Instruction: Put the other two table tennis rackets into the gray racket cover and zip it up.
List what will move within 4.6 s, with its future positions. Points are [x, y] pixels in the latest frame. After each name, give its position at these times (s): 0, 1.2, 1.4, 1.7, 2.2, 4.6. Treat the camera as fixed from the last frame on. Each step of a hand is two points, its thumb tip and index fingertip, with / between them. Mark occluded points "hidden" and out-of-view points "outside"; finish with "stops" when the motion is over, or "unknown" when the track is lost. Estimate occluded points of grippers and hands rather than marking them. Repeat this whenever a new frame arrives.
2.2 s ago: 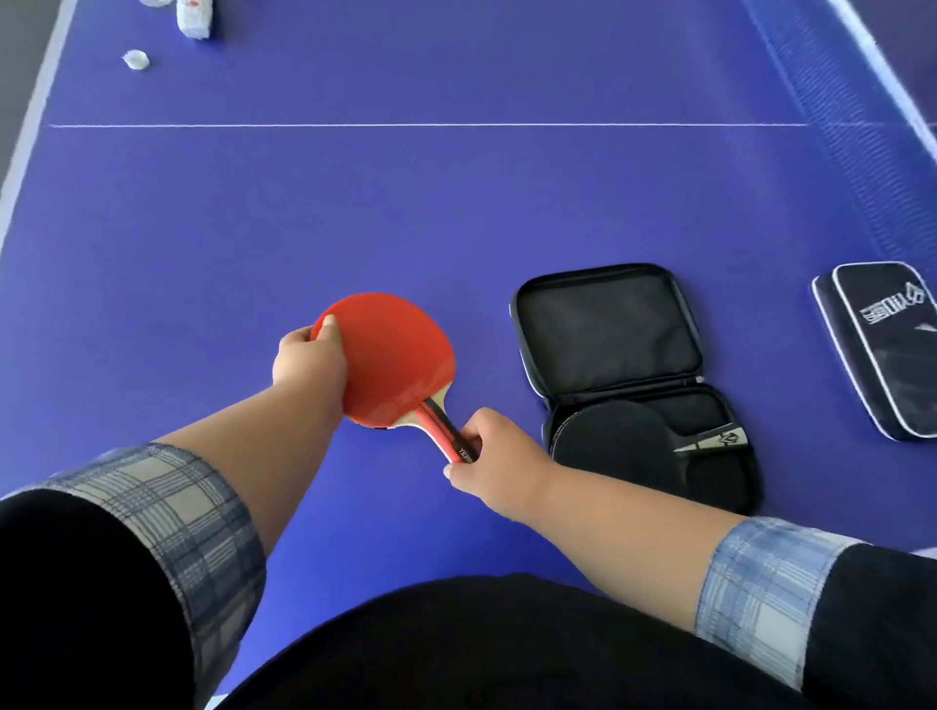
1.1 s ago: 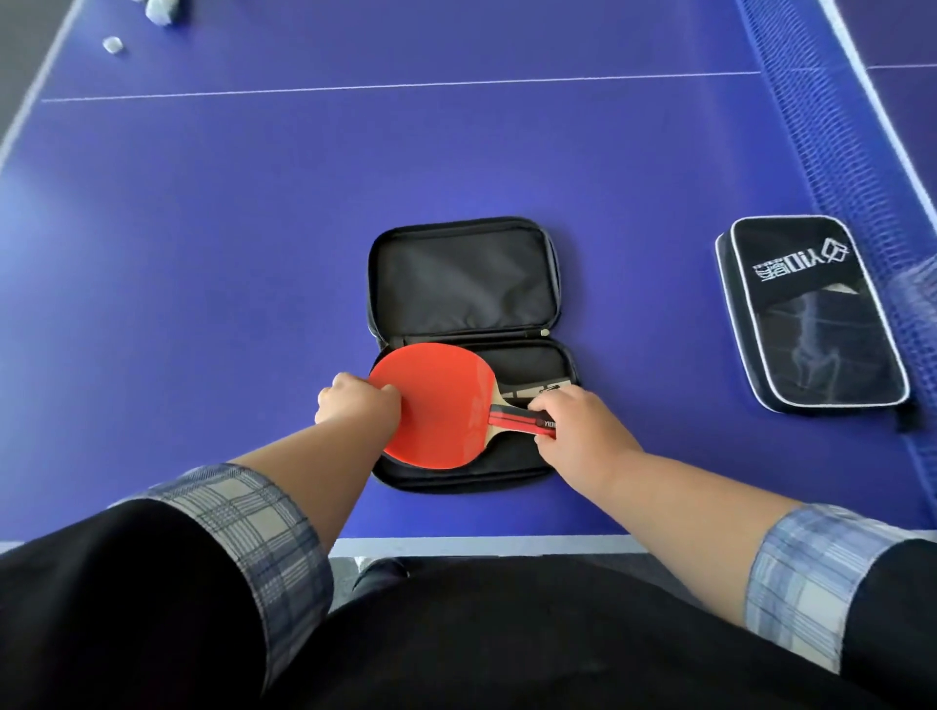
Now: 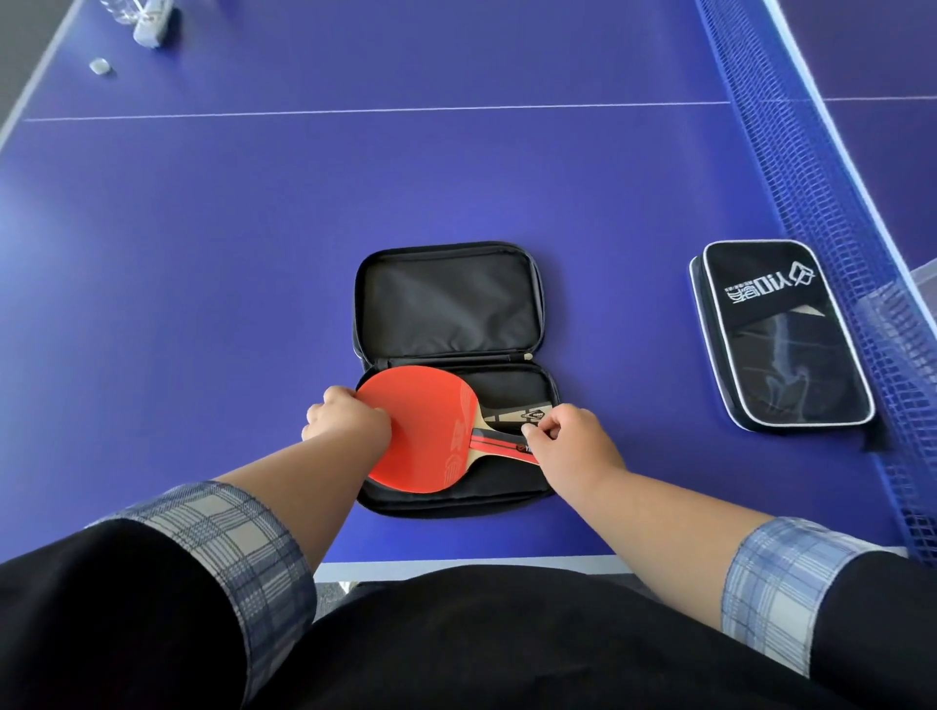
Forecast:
red table tennis racket: [436, 430] [424, 414] [424, 414] [424, 414] hidden hidden
gray racket cover: [454, 362] [446, 338] [444, 345] [453, 397] [453, 409] [444, 414]
left hand: [367, 416]/[345, 401] [362, 284]/[347, 282] [373, 280]/[335, 259] [385, 349]/[387, 326] [410, 477]/[428, 442] [510, 434]/[515, 388]
right hand: [532, 420]/[542, 431] [543, 313]/[539, 318] [541, 300]/[547, 299] [521, 361]/[524, 326] [538, 472]/[525, 431] [542, 349]/[544, 352]

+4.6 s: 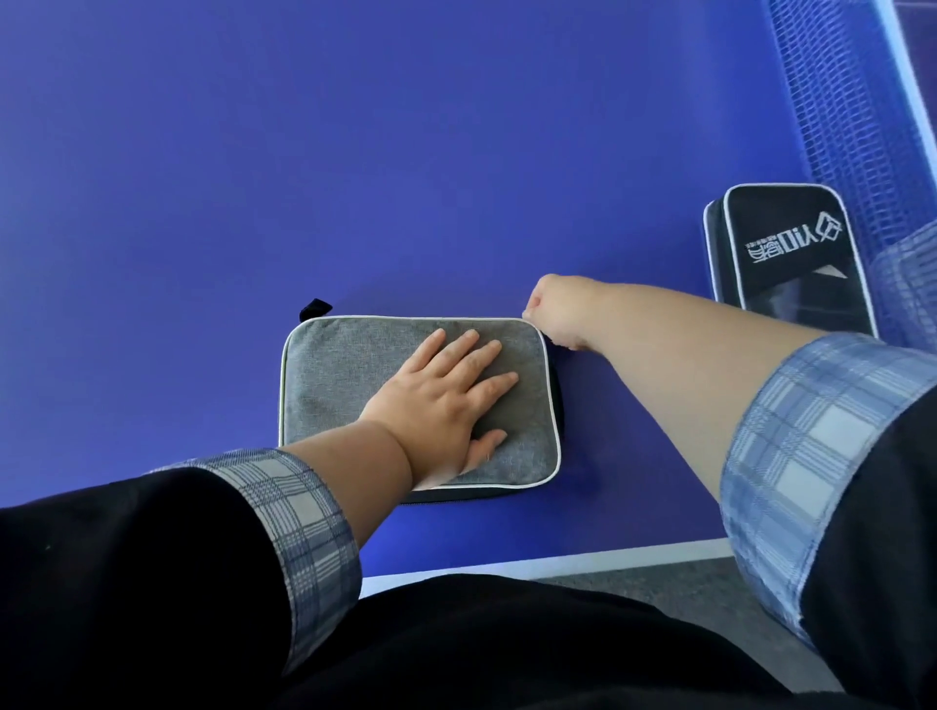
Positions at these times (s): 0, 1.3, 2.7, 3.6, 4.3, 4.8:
left hand: [501, 430]/[504, 370] [461, 461]/[521, 442] [395, 516]/[394, 554] [384, 491]/[397, 508] [274, 393]/[275, 420] [298, 305]/[316, 317]
right hand: [534, 319]/[534, 321] [587, 460]/[588, 481] [397, 518]/[393, 545] [370, 419]/[402, 358] stops

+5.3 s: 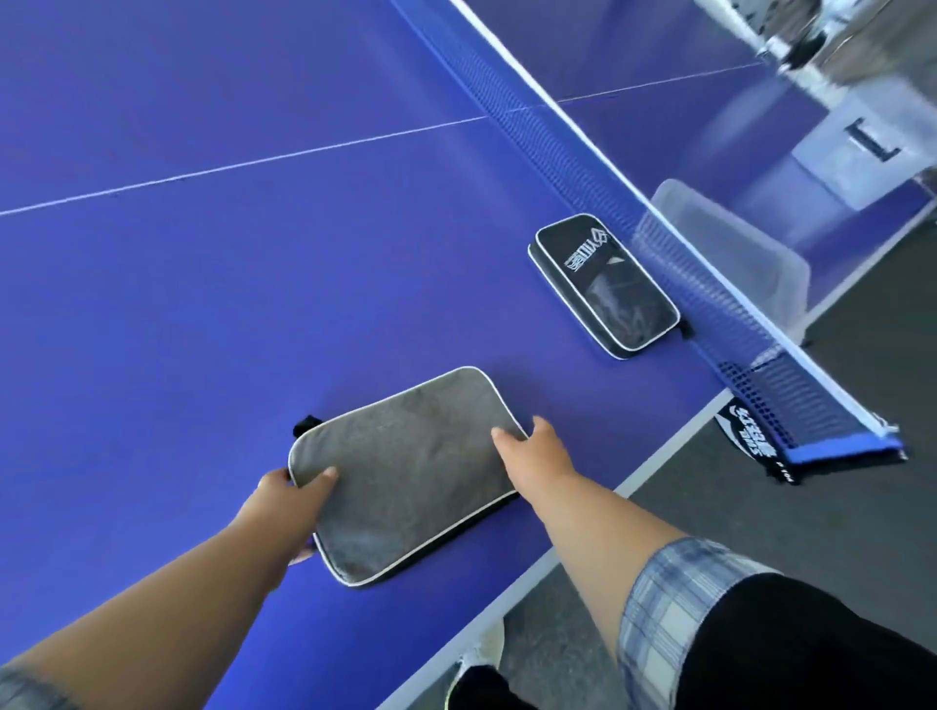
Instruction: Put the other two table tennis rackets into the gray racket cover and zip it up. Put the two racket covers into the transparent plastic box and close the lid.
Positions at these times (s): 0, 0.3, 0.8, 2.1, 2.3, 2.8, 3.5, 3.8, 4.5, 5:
gray racket cover: [410, 471] [419, 477] [569, 398] [644, 270] [630, 277] [620, 282] [676, 304] [843, 339] outside outside
black racket cover with white logo: [605, 284] [605, 284] [605, 284] hidden hidden hidden [575, 362] [711, 405] outside outside
left hand: [331, 465]/[310, 471] [343, 465]/[306, 454] [506, 370]/[485, 371] [610, 280]/[595, 256] [581, 253]/[567, 252] [615, 219]/[564, 243] [616, 220]/[589, 254] [773, 218]/[718, 263] outside outside
right hand: [494, 429]/[525, 421] [508, 439]/[527, 437] [644, 411]/[631, 413] [679, 307]/[670, 311] [679, 312]/[669, 331] [661, 306]/[650, 332] [768, 316]/[730, 338] outside/[897, 367] outside outside

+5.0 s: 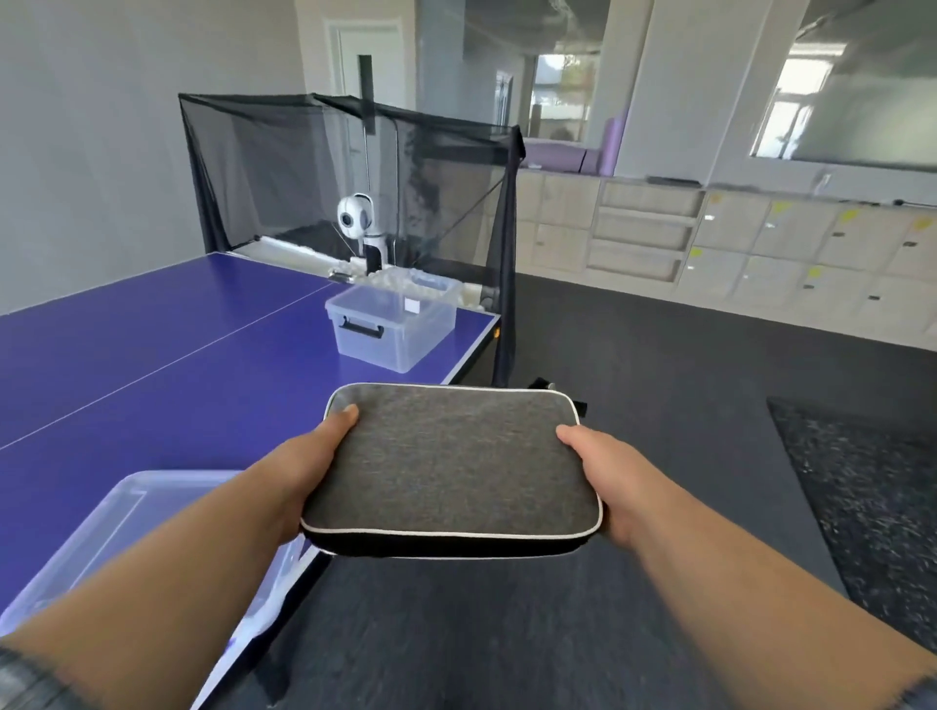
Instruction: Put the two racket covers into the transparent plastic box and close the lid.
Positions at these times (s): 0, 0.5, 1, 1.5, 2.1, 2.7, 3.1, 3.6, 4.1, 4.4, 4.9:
gray racket cover: [454, 464] [486, 316] [473, 269] [415, 267] [401, 319] [398, 327] stops
black racket cover with white logo: [451, 550] [485, 360] [486, 300] hidden hidden hidden hidden hidden hidden hidden hidden
transparent plastic box lid: [139, 534] [139, 534] [139, 534] [139, 534] [139, 534] [139, 534] [139, 534] [139, 534] [207, 519] [220, 423] [288, 292]
left hand: [357, 402]/[365, 445] [431, 276]/[430, 310] [429, 248]/[425, 279] [380, 256]/[378, 285] [374, 321]/[377, 338] [374, 297]/[358, 308] [318, 370]/[302, 381] [246, 584]/[214, 629] [209, 575]/[231, 592] [215, 455]/[235, 465] [304, 307]/[310, 318]
right hand: [557, 432]/[541, 440] [546, 302]/[537, 308] [503, 252]/[499, 257] [435, 252]/[433, 251] [408, 296]/[408, 307] [393, 282]/[387, 281] [326, 311]/[308, 309] [279, 456]/[266, 460] [270, 448]/[258, 456] [284, 372]/[275, 378] [352, 294]/[347, 299]

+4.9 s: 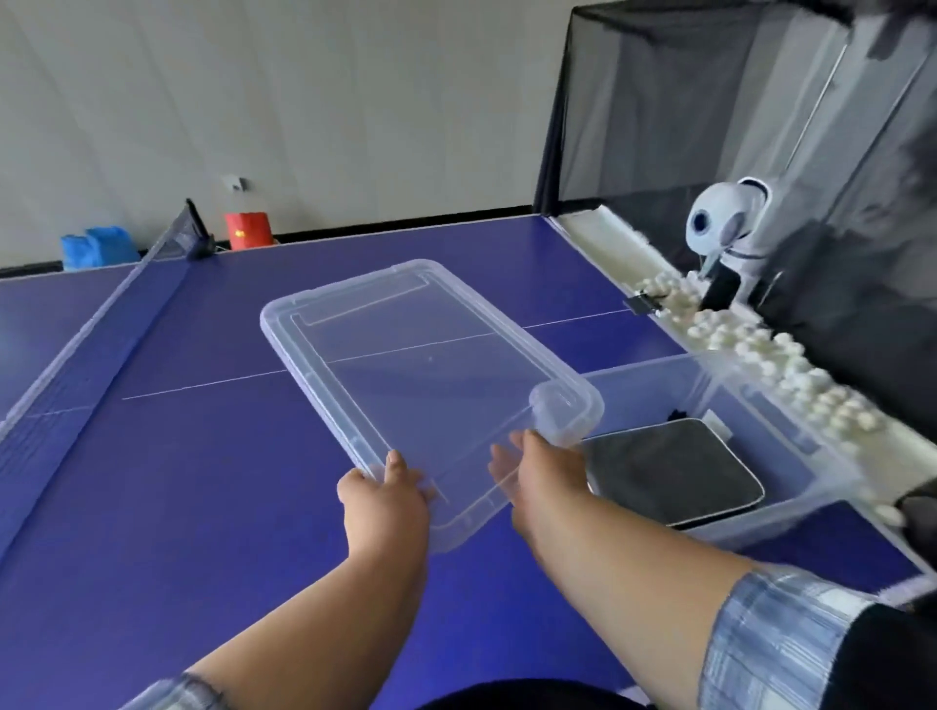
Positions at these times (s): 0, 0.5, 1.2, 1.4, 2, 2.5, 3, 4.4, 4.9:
transparent plastic box lid: [430, 381] [611, 387] [678, 436] [682, 437] [668, 433] [680, 433] [670, 436] [691, 439] [686, 443]
left hand: [387, 455]/[395, 473] [675, 523]/[690, 476] [804, 495]/[792, 467] [815, 501]/[797, 474] [783, 387]/[750, 365] [769, 416]/[789, 364] [772, 440]/[776, 391] [585, 463]/[559, 462] [582, 471]/[542, 455]
right hand: [530, 436]/[525, 435] [738, 384]/[730, 387] [755, 381]/[752, 371] [749, 383]/[745, 368] [747, 409]/[761, 409] [766, 419]/[780, 402] [768, 429]/[798, 383] [573, 446]/[562, 424] [572, 444]/[561, 419]

